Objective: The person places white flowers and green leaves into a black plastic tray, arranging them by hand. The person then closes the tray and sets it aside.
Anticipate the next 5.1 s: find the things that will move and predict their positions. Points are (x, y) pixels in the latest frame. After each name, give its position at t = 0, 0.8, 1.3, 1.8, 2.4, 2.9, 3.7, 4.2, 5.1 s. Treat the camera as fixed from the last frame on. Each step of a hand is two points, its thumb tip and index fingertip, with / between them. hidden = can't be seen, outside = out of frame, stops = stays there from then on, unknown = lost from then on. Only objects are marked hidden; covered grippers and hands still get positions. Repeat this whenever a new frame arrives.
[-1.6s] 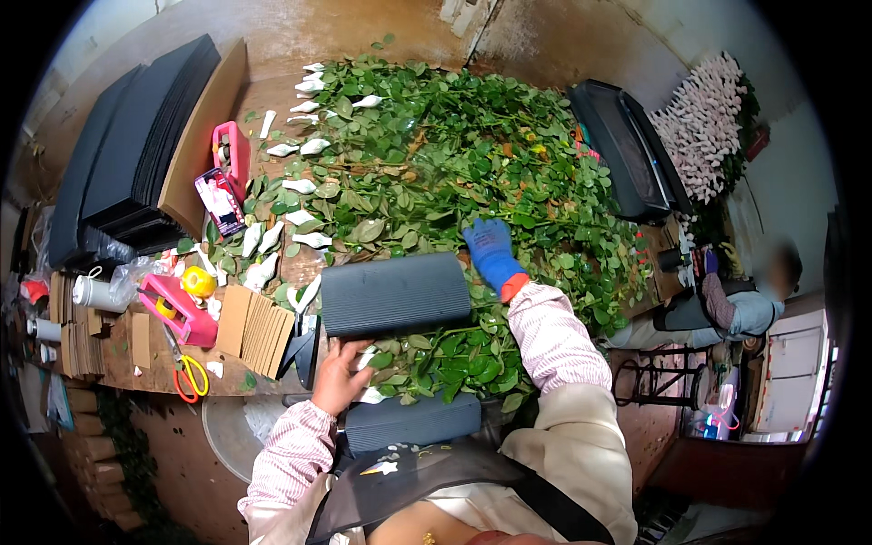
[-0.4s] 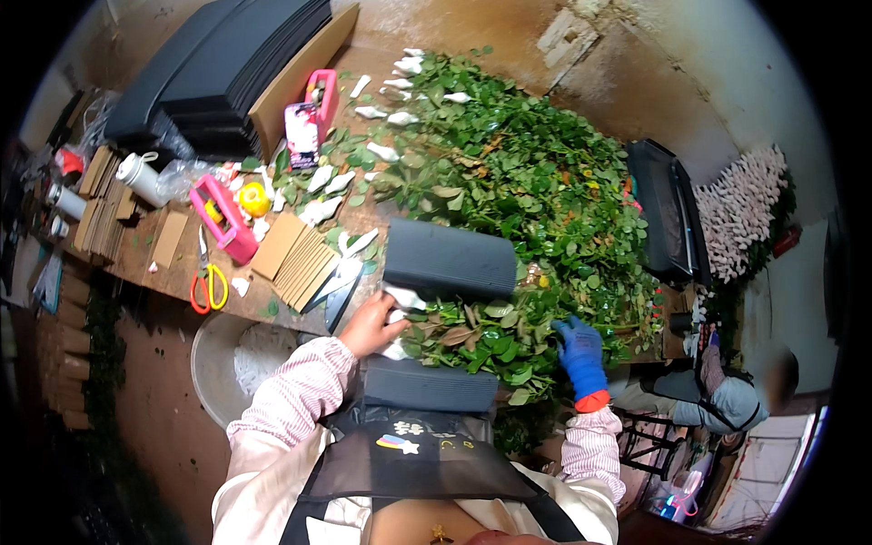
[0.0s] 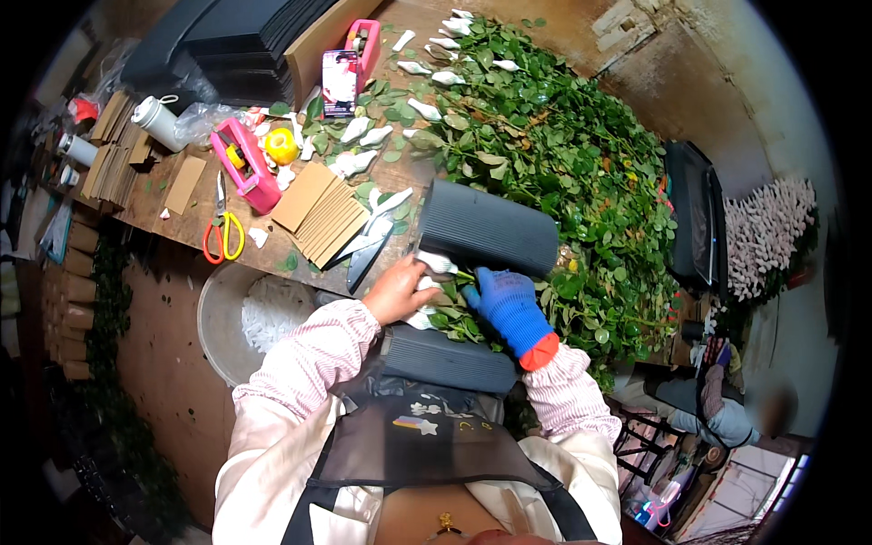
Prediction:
leafy rose with netted bud: (511, 286) (496, 272) (471, 271) (466, 274) (468, 273) (468, 273) (468, 273) (468, 273) hidden
white foam bud net: (435, 262) (417, 255) hidden hidden hidden hidden hidden hidden hidden
left hand: (433, 292)/(432, 268) (398, 248)/(393, 258) (422, 262)/(412, 268) (409, 272)/(393, 276) (412, 298)/(398, 298) (404, 320)/(389, 313) (424, 328)/(408, 267) (424, 316)/(416, 274) (431, 298)/(415, 266)
right hand: (467, 291)/(480, 281) (475, 289)/(481, 281) (469, 288)/(478, 285) (458, 299)/(476, 292) (448, 317)/(470, 282) (445, 335)/(446, 322) (449, 331)/(451, 322) (443, 319)/(441, 305) (446, 290)/(455, 282)

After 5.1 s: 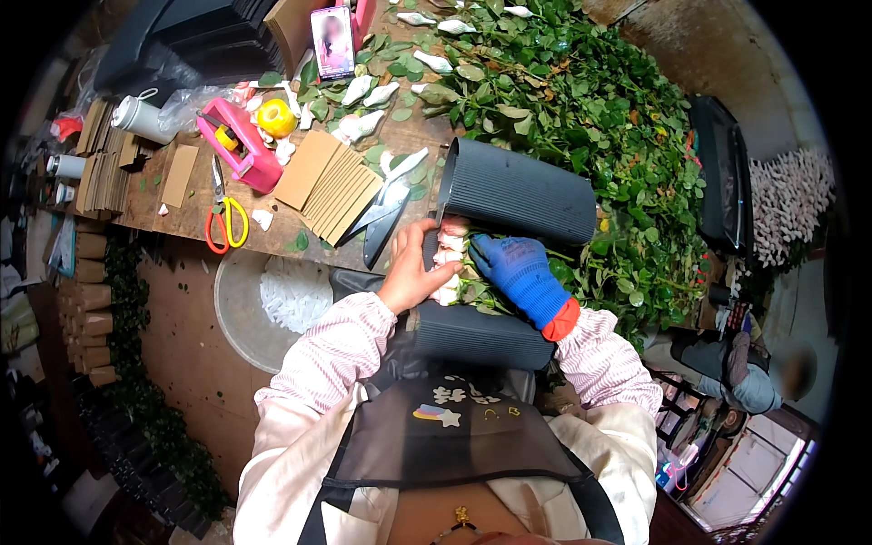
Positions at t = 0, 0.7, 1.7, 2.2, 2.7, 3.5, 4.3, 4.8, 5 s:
black corrugated wrapping sheet: (515, 204) (515, 204) (481, 285) (500, 280) (512, 241) (508, 203) (527, 237) (546, 237) (546, 237)
small brown cardboard piece: hidden hidden (300, 171) (300, 171) (300, 171) (458, 256) (464, 264) stops
leafy rose with netted bud: hidden hidden hidden hidden hidden hidden hidden (551, 143) (568, 93)
left hand: (458, 267)/(438, 232) (453, 254)/(445, 232) (433, 248)/(437, 226) (474, 275)/(502, 244) (476, 251)/(509, 243) (483, 304)/(499, 263) (452, 283)/(455, 275) (449, 291)/(455, 278) (446, 293)/(451, 278)
right hand: (474, 257)/(483, 247) (475, 258)/(472, 235) (522, 292)/(524, 244) (520, 321)/(505, 281) (426, 332)/(404, 286) (494, 266)/(486, 238) (489, 285)/(500, 277) (583, 162)/(575, 143) (668, 203)/(662, 160)

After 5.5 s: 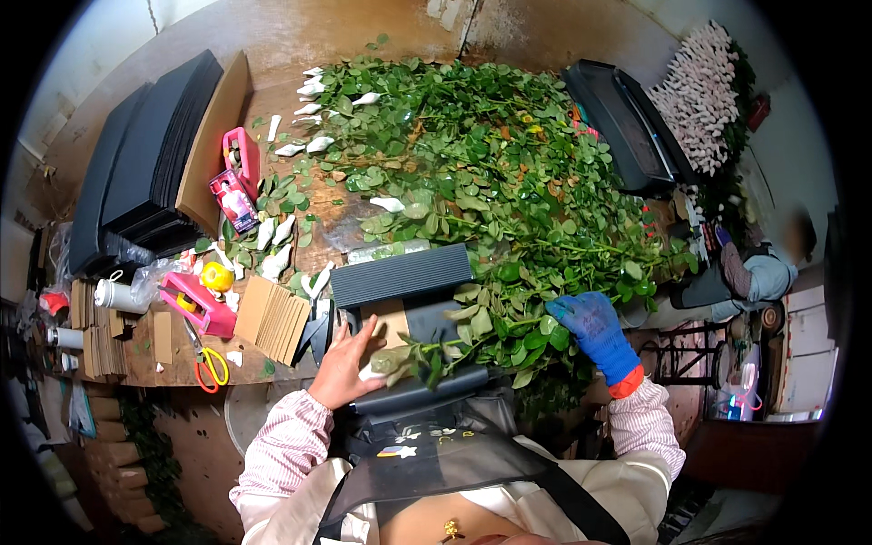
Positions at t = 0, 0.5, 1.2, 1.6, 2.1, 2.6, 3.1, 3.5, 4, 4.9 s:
leafy rose with netted bud: (497, 341) (479, 349) hidden hidden hidden hidden hidden hidden hidden hidden
leafy rose with netted bud: (484, 225) (484, 225) (476, 329) (469, 342) (473, 337) (489, 344) (521, 296) (512, 310) (532, 310) (605, 241)
left hand: (384, 382)/(375, 319) (380, 384)/(370, 371) (394, 381)/(376, 322) (395, 384)/(398, 353) (385, 383)/(386, 346) (377, 376)/(376, 336) (373, 376)/(382, 351) (386, 381)/(385, 343) (388, 379)/(390, 357) (393, 374)/(394, 353)
right hand: (572, 319)/(550, 307) (524, 244)/(517, 218) (534, 321)/(510, 312) (522, 301)/(516, 286) (532, 327)/(526, 297) (573, 325)/(568, 310) (596, 288)/(586, 272) (574, 309)/(563, 292) (601, 302)/(586, 282) (661, 273)/(661, 257)

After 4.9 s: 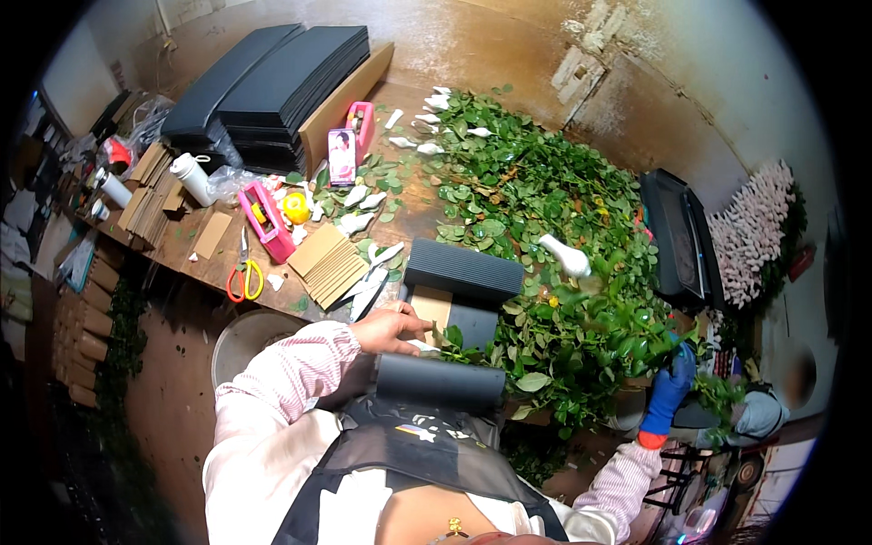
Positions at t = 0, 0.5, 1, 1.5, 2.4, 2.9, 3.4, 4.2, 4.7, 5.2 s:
leafy rose with netted bud: (629, 320) (514, 358) (493, 353) (486, 354) (478, 356) (474, 357) (481, 353) (497, 357) hidden hidden
small bunch of leafy roses: hidden (504, 173) (504, 173) (504, 173) (474, 223) (468, 214) (468, 214) hidden hidden hidden
small bunch of leafy roses: hidden hidden hidden hidden (510, 160) (514, 181) (480, 254) (477, 244) stops
leafy rose with netted bud: hidden hidden hidden hidden hidden hidden hidden (559, 190) (527, 348) (496, 342)
left hand: (415, 355)/(424, 338) (418, 357)/(432, 332) (419, 361)/(434, 337) (415, 358)/(428, 336) (416, 362)/(429, 341) (419, 362)/(431, 339) (416, 362)/(428, 339) (428, 344)/(433, 332) (422, 343)/(430, 305) (422, 354)/(434, 330)
right hand: (668, 358)/(673, 343) (553, 377)/(546, 359) (491, 212)/(496, 203) (399, 184)/(392, 145) (493, 263)/(480, 245) (522, 201)/(524, 192) (520, 275)/(507, 262) (599, 232)/(598, 222) (596, 378)/(594, 365) (536, 180)/(538, 145)

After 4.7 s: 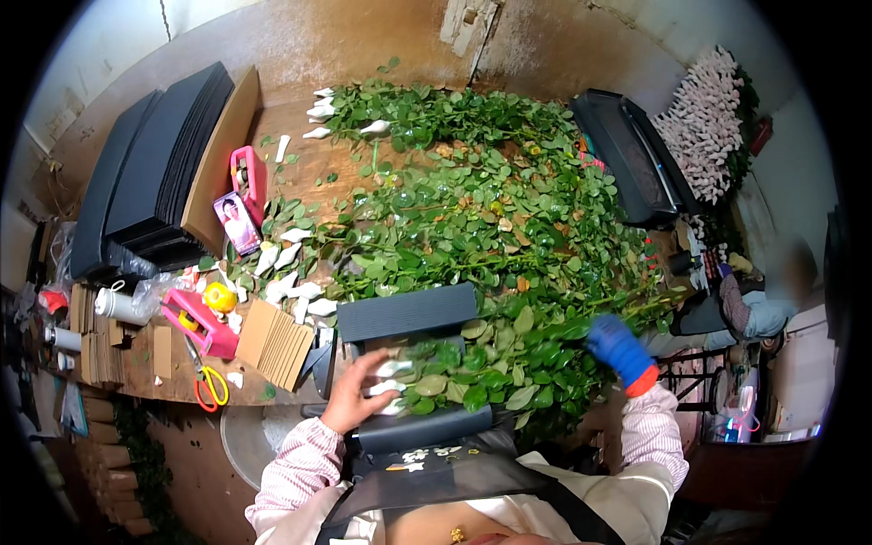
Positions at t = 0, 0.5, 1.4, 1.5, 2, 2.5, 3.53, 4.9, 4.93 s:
leafy rose with netted bud: (504, 352) (468, 366) (468, 370) (468, 370) (469, 372) (455, 372) (475, 361) stops
large bunch of leafy roses: (450, 123) (424, 123) (411, 204) (422, 201) stops
leafy rose with netted bud: hidden hidden hidden hidden hidden hidden hidden (446, 260) (441, 286)
left hand: (394, 395)/(385, 356) (398, 407)/(399, 380) (397, 411)/(398, 385) (398, 406)/(397, 378) (396, 402)/(395, 374) (390, 389)/(392, 376) (391, 382)/(387, 354) (386, 362)/(382, 349) (387, 363)/(381, 350)
right hand: (587, 345)/(581, 333) (452, 157)/(441, 118) (450, 233)/(433, 216) (472, 228)/(454, 217) (467, 278)/(440, 268) (443, 178)/(442, 171) (549, 321)/(534, 314) (541, 243)/(513, 221) (544, 263)/(519, 242)

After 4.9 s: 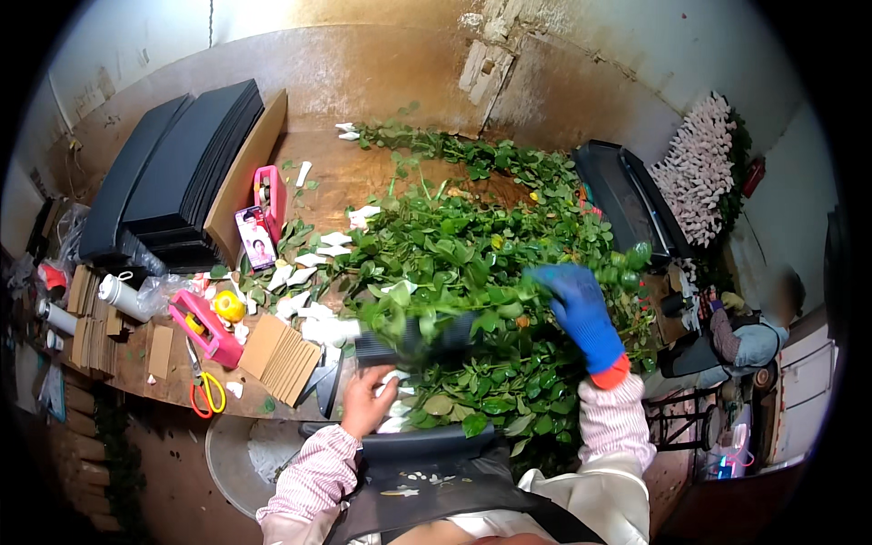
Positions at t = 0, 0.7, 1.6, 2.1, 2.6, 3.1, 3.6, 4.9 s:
leafy rose with netted bud: (456, 311) (460, 370) (448, 364) (445, 366) stops
white foam bud net: hidden hidden (395, 388) (379, 388) (352, 378) hidden hidden hidden
left hand: (395, 384)/(391, 370) (394, 385)/(388, 371) (383, 378)/(371, 380) (365, 388)/(353, 395) (343, 381)/(345, 394) (376, 402)/(376, 406) (390, 428)/(375, 414) (386, 424)/(353, 384)
right hand: (552, 295)/(531, 273) (428, 369)/(436, 360) (436, 375)/(446, 362) (434, 387)/(445, 365) (433, 396)/(442, 360) (434, 405)/(440, 359) (425, 426)/(426, 410) (429, 419)/(432, 417)

